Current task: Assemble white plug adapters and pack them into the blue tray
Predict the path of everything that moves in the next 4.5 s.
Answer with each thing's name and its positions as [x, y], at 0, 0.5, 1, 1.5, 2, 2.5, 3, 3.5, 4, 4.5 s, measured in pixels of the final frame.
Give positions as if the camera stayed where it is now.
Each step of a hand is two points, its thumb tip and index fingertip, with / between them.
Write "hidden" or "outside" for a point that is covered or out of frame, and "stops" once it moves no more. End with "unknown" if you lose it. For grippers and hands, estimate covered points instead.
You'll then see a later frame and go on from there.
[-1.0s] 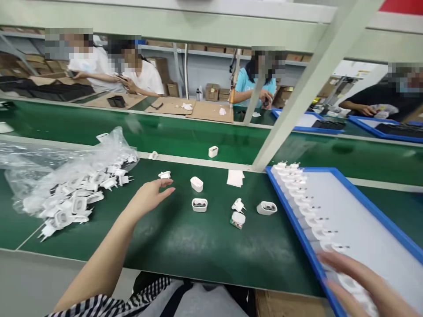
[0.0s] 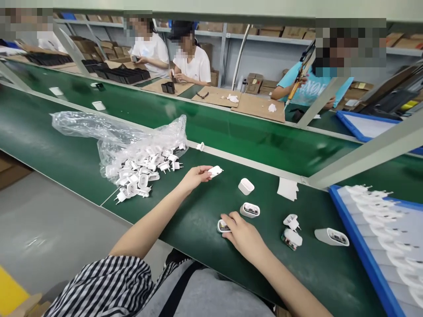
white two-pin plug cap: [215, 172] [229, 227] [224, 227] [226, 232] [223, 226] stops
white two-pin plug cap: hidden hidden hidden hidden hidden [191, 173] [251, 218] [252, 206] stops
left hand: [212, 174]/[215, 170] [219, 234]/[221, 210] [222, 231]/[224, 220] [218, 245]/[216, 236] [193, 192]/[195, 188] [191, 173]/[194, 172] [261, 205]/[270, 195] [250, 217]/[251, 205] [250, 214]/[250, 206] [249, 215]/[243, 211]
right hand: [226, 232]/[221, 217] [228, 229]/[221, 219] [227, 232]/[224, 218] [232, 236]/[224, 239] [225, 233]/[219, 222] [269, 218]/[265, 207] [254, 223]/[244, 212] [253, 209]/[251, 203] [253, 212]/[249, 203] [254, 212]/[253, 215]

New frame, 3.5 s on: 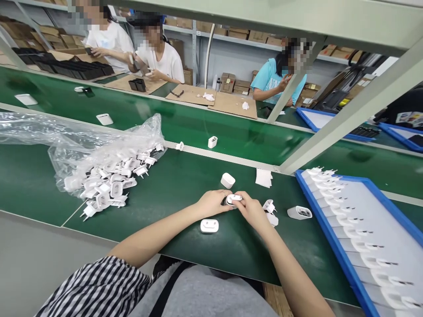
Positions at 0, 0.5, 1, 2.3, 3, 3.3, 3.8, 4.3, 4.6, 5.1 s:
white adapter housing: [212, 142] [212, 142] [212, 142] [244, 150] [244, 172] stops
white two-pin plug cap: [180, 146] [180, 146] [180, 146] [191, 150] [244, 156] [252, 161] [252, 165] [253, 164] [244, 167] [244, 168]
left hand: [233, 208]/[233, 197] [233, 206]/[233, 198] [232, 207]/[226, 204] [193, 150]/[193, 147] [248, 163]/[250, 159] [254, 167]/[253, 169] [239, 172]/[245, 164] stops
right hand: [235, 200]/[233, 195] [235, 203]/[231, 196] [237, 204]/[236, 206] [243, 153]/[243, 145] [248, 161]/[247, 153] [253, 162]/[252, 157] [252, 165]/[253, 163] [250, 166]/[253, 161] [245, 169]/[240, 162] [246, 169]/[244, 167]

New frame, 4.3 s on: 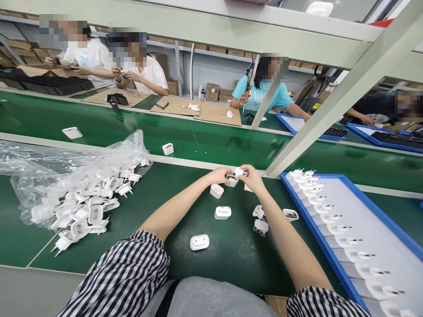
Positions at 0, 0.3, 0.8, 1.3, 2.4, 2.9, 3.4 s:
white two-pin plug cap: [239, 172] [231, 176] [231, 176] [233, 175] stops
right hand: [236, 175]/[238, 170] [232, 178]/[227, 171] [234, 177]/[231, 175] [234, 182]/[235, 181] [234, 177]/[229, 174] [234, 179]/[232, 178] [235, 182]/[236, 179]

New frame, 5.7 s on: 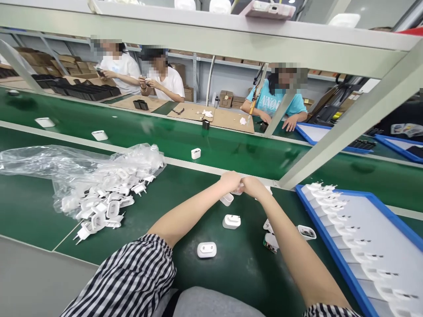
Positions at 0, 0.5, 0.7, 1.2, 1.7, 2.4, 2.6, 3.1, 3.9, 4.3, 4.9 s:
white adapter housing: [234, 162] [234, 162] [234, 162] [234, 162] [234, 162] [251, 185] stops
white two-pin plug cap: hidden hidden hidden hidden [249, 177] [252, 182] stops
white adapter housing: [196, 153] [196, 153] [196, 153] [196, 153] [196, 153] [196, 153] [196, 153] [196, 153] [196, 153] [255, 163] [239, 217]
right hand: [240, 190]/[238, 187] [239, 190]/[236, 186] [238, 190]/[238, 188] [233, 186]/[230, 171] [246, 181]/[242, 173] [253, 183]/[252, 180] [253, 187]/[251, 181] [254, 187]/[251, 183] [272, 169]/[264, 159] [265, 166]/[267, 167] [245, 214]/[241, 200]

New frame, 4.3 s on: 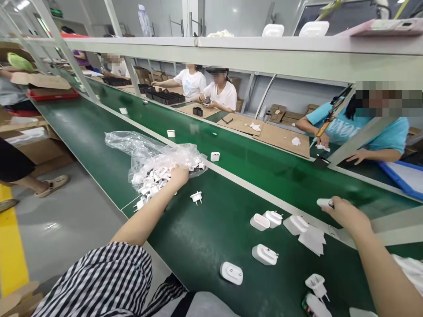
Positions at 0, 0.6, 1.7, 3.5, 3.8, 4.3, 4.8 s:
white adapter housing: [231, 274] [231, 274] [231, 274] [231, 274] [231, 274] [264, 275] [271, 258]
white two-pin plug cap: [232, 271] [232, 271] [232, 271] [232, 271] [232, 271] [265, 272] [272, 255]
white adapter housing: [264, 255] [264, 255] [264, 255] [264, 255] [264, 255] [264, 255] [271, 244]
white two-pin plug cap: [267, 253] [267, 253] [267, 253] [267, 253] [267, 253] [267, 253] [273, 243]
white adapter housing: [272, 220] [272, 220] [272, 220] [272, 220] [272, 220] [272, 220] [273, 210]
white two-pin plug cap: [274, 217] [274, 217] [274, 217] [274, 217] [274, 217] [274, 217] [276, 205]
white adapter housing: [295, 225] [295, 225] [295, 225] [295, 225] [295, 225] [296, 217] [278, 215]
white two-pin plug cap: [298, 222] [298, 222] [298, 222] [298, 222] [298, 222] [299, 214] [280, 212]
white adapter housing: [325, 203] [287, 260] [292, 262] [291, 252] [294, 237] [292, 225] [271, 224]
white two-pin plug cap: hidden [208, 184] [316, 255] [296, 248] [298, 233] [294, 220] [271, 219]
left hand: [184, 175]/[188, 171] [208, 181]/[210, 177] [305, 228]/[308, 232] [293, 257]/[298, 255] [220, 278]/[238, 237] [265, 296]/[261, 233] [276, 276]/[273, 242]
right hand: [325, 205]/[328, 207] [286, 254]/[283, 235] [313, 260]/[309, 249] [291, 255]/[288, 247] [293, 239]/[300, 224] [285, 223]/[293, 210] [278, 205]/[273, 200]

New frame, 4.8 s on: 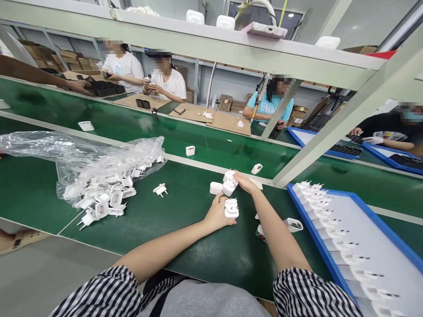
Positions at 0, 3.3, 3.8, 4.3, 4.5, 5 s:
white adapter housing: [257, 168] hidden [293, 152] [273, 171] [263, 182] [238, 206]
white adapter housing: [190, 151] [190, 151] [190, 151] [220, 156] [271, 166] [233, 196]
left hand: [236, 223]/[231, 202] [353, 187]/[347, 183] [279, 152]/[275, 148] [280, 175]/[270, 164] [274, 177]/[269, 168] [232, 207]/[228, 187]
right hand: [231, 173]/[227, 171] [384, 204]/[376, 200] [363, 258]/[349, 233] [358, 250]/[343, 225] [373, 234]/[352, 222] unknown

